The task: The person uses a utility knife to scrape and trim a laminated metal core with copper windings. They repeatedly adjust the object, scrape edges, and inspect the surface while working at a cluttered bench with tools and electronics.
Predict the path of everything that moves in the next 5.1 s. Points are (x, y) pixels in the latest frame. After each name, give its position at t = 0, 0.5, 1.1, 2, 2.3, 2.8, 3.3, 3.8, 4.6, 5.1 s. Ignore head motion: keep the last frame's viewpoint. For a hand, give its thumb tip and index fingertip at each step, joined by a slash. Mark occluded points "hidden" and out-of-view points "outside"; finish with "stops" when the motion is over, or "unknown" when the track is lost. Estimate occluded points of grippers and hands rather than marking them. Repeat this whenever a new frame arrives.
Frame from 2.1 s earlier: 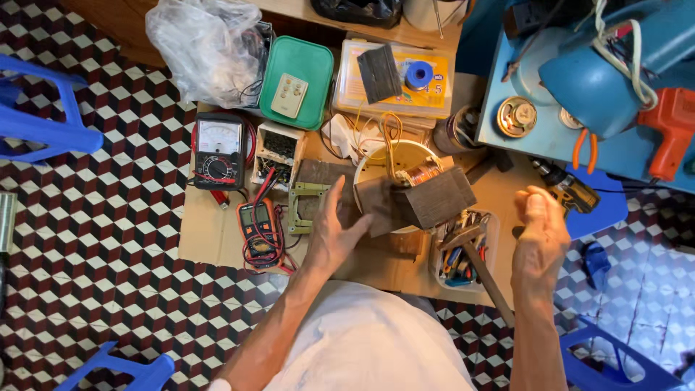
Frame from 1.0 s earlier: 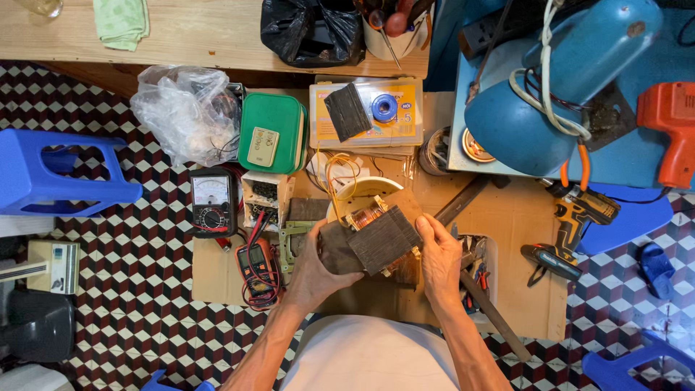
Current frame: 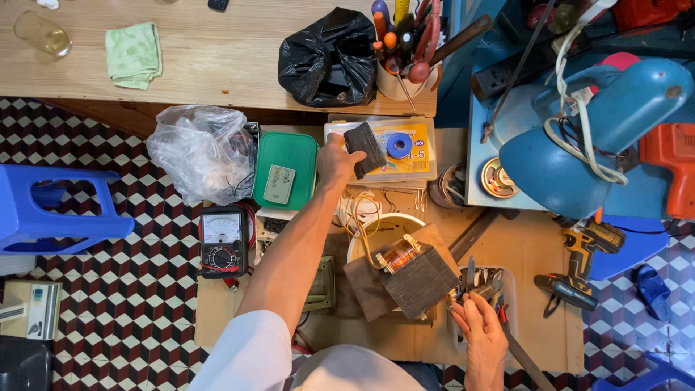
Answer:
thin dark metal blade strip: hidden hidden hidden hidden hidden hidden hidden hidden (549, 280) (511, 310)
small bundle of metal lamination strips: hidden hidden (343, 137) (518, 349) (527, 354) (569, 222) (533, 185) (538, 187) (534, 195) (534, 195)
left hand: (365, 157)/(344, 144) (357, 156)/(341, 145) (349, 145)/(339, 139) (506, 360)/(516, 337) outside/(528, 343) (490, 386)/(489, 358) (504, 390)/(497, 359) (494, 386)/(487, 355) (393, 319)/(390, 298) (397, 286)/(398, 262)
right hand: (472, 303)/(470, 297) (460, 313)/(460, 303) (466, 325)/(463, 320) (494, 357)/(495, 328) (506, 347)/(504, 333) (548, 207)/(550, 203) (536, 193)/(539, 189) (536, 191)/(545, 190) (559, 298)/(555, 282) (502, 309)/(504, 299)

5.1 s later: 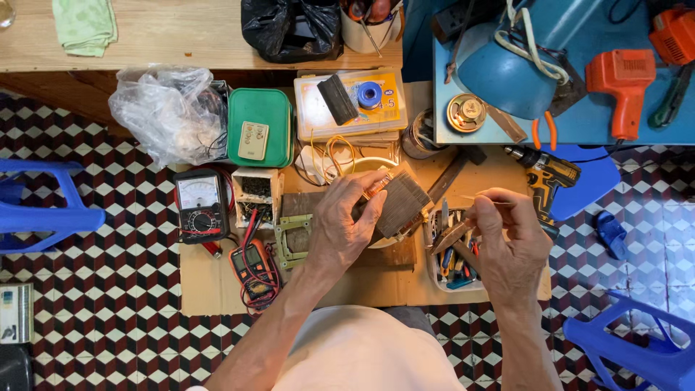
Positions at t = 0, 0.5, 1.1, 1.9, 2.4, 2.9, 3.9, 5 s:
laminated transformer core with copper windings: (397, 204) (399, 189) (402, 194) (402, 193) (401, 191) (406, 192) stops
thin dark metal blade strip: (489, 202) (463, 171) (458, 191) (455, 189) (451, 182) (429, 161) (425, 163) (415, 160)
left hand: (381, 196)/(380, 172) (408, 203)/(397, 148) (415, 211)/(401, 156) (415, 210)/(402, 157) (413, 208)/(393, 151) (416, 213)/(393, 165) (417, 214)/(391, 172) (416, 212)/(389, 172)
right hand: (480, 201)/(482, 195) (468, 176)/(482, 156) (461, 198)/(477, 176) (461, 197)/(476, 173) (454, 189)/(471, 164) (429, 167)/(443, 144) (424, 168)/(438, 149) (407, 168)/(417, 147)

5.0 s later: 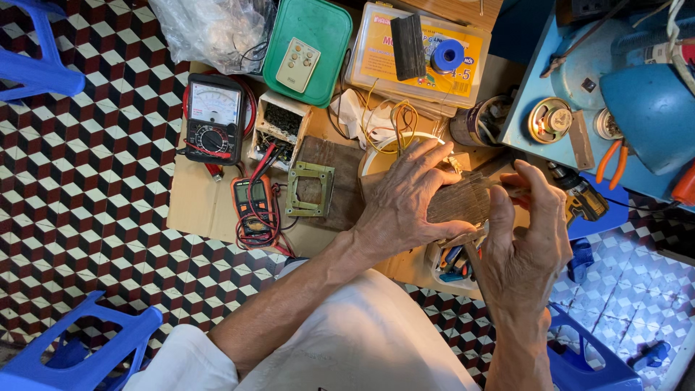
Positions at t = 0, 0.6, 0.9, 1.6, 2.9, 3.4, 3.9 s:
laminated transformer core with copper windings: (459, 200) (453, 208) (447, 210) (451, 208) (463, 211) (469, 198) (460, 174)
thin dark metal blade strip: (506, 186) (498, 181) (500, 182) (462, 274) hidden hidden hidden
left hand: (469, 232)/(454, 176) (445, 249)/(461, 166) (410, 243)/(487, 165) (422, 229)/(483, 176) (436, 236)/(494, 171) (458, 234)/(482, 158) (462, 173)/(458, 108)
right hand: (490, 189)/(516, 171) (491, 188)/(518, 160) (482, 189)/(518, 159) (491, 248)/(492, 224) (445, 235)/(462, 206) (443, 227)/(456, 199) (451, 180)/(463, 161)

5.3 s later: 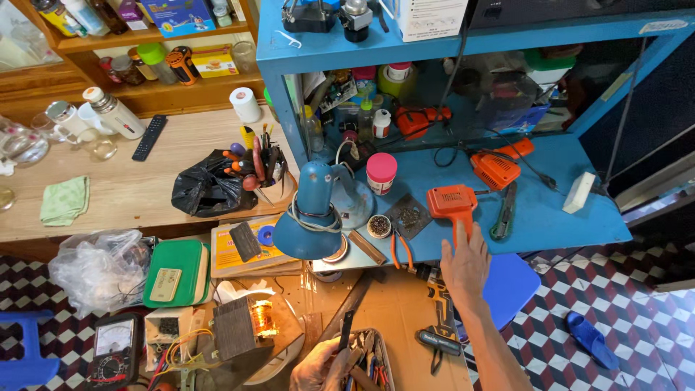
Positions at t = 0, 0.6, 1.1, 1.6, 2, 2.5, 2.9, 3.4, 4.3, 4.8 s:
laminated transformer core with copper windings: (241, 326) (241, 326) (241, 326) (241, 326) (241, 326) (241, 326) (234, 318) (241, 322) (244, 340) (247, 339)
thin dark metal blade strip: (346, 329) (374, 335) (337, 372) (287, 386) outside (217, 388) (222, 355) (230, 349) (176, 343) (194, 344)
orange soldering gun: (454, 207) (454, 206) (426, 218) stops
left hand: (347, 352)/(348, 339) (365, 359)/(365, 349) (323, 384)/(322, 381) outside outside outside (194, 381)/(170, 321) (207, 369)/(191, 299) (202, 385)/(195, 316) (190, 337)/(204, 318)
right hand: (443, 244)/(459, 221) (452, 230)/(469, 211) (383, 297)/(383, 289) (311, 359)/(306, 370) (264, 374)/(260, 381) (234, 384)/(231, 385) (247, 363)/(238, 367) (248, 352)/(244, 358) (180, 360)/(183, 364) (199, 361)/(201, 365)

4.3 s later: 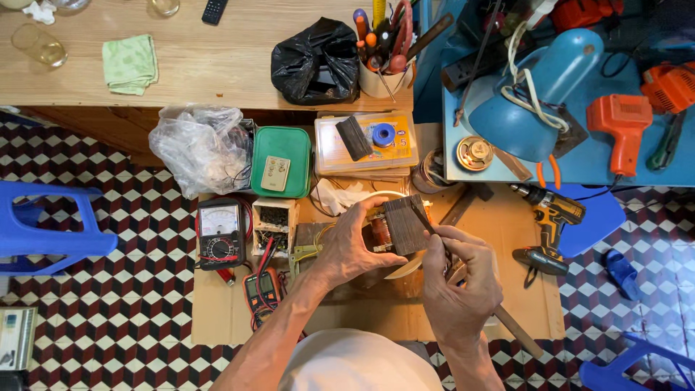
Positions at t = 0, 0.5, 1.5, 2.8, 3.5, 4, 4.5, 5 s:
thin dark metal blade strip: (425, 222) (420, 225) (420, 217) (403, 205) (402, 205) (401, 207) (396, 205) (392, 202)
left hand: (403, 265)/(383, 197) (384, 218)/(384, 201) (389, 216)/(384, 199) (389, 215)/(385, 201) (389, 216)/(385, 202) (388, 217)/(385, 202) (387, 216)/(384, 202) (376, 209)/(387, 194)
right hand: (431, 239)/(444, 244) (428, 242)/(440, 246) (435, 235)/(449, 240) (412, 215)/(425, 217) (409, 214)/(421, 218) (409, 216)/(421, 219) (401, 211)/(414, 215) (381, 193)/(398, 186)

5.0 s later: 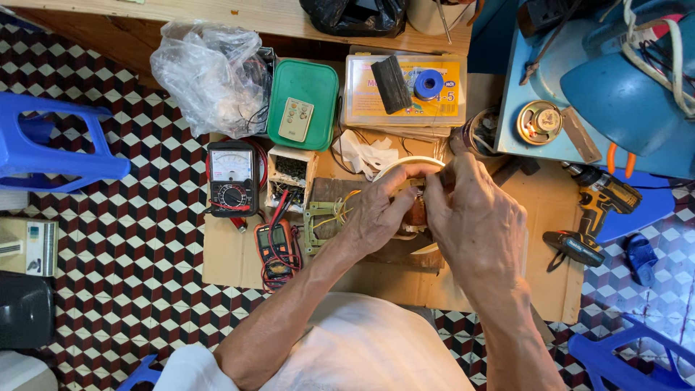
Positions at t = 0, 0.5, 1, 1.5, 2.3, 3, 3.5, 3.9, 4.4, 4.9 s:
laminated transformer core with copper windings: (426, 206) (444, 213) (432, 211) (437, 213) (432, 212) (448, 205) stops
left hand: (415, 190)/(431, 171) (408, 185)/(423, 179) (416, 185)/(427, 171) (417, 183)/(430, 174) (407, 175)/(420, 175) (426, 178)/(421, 182) (428, 179)/(423, 178) (433, 180)/(424, 172) (427, 186)/(427, 178) (429, 187)/(426, 176)
right hand: (428, 178)/(451, 169) (438, 177)/(443, 181) (440, 176)/(449, 185) (441, 181)/(451, 186) (429, 179)/(450, 192) (469, 211)/(478, 193) stops

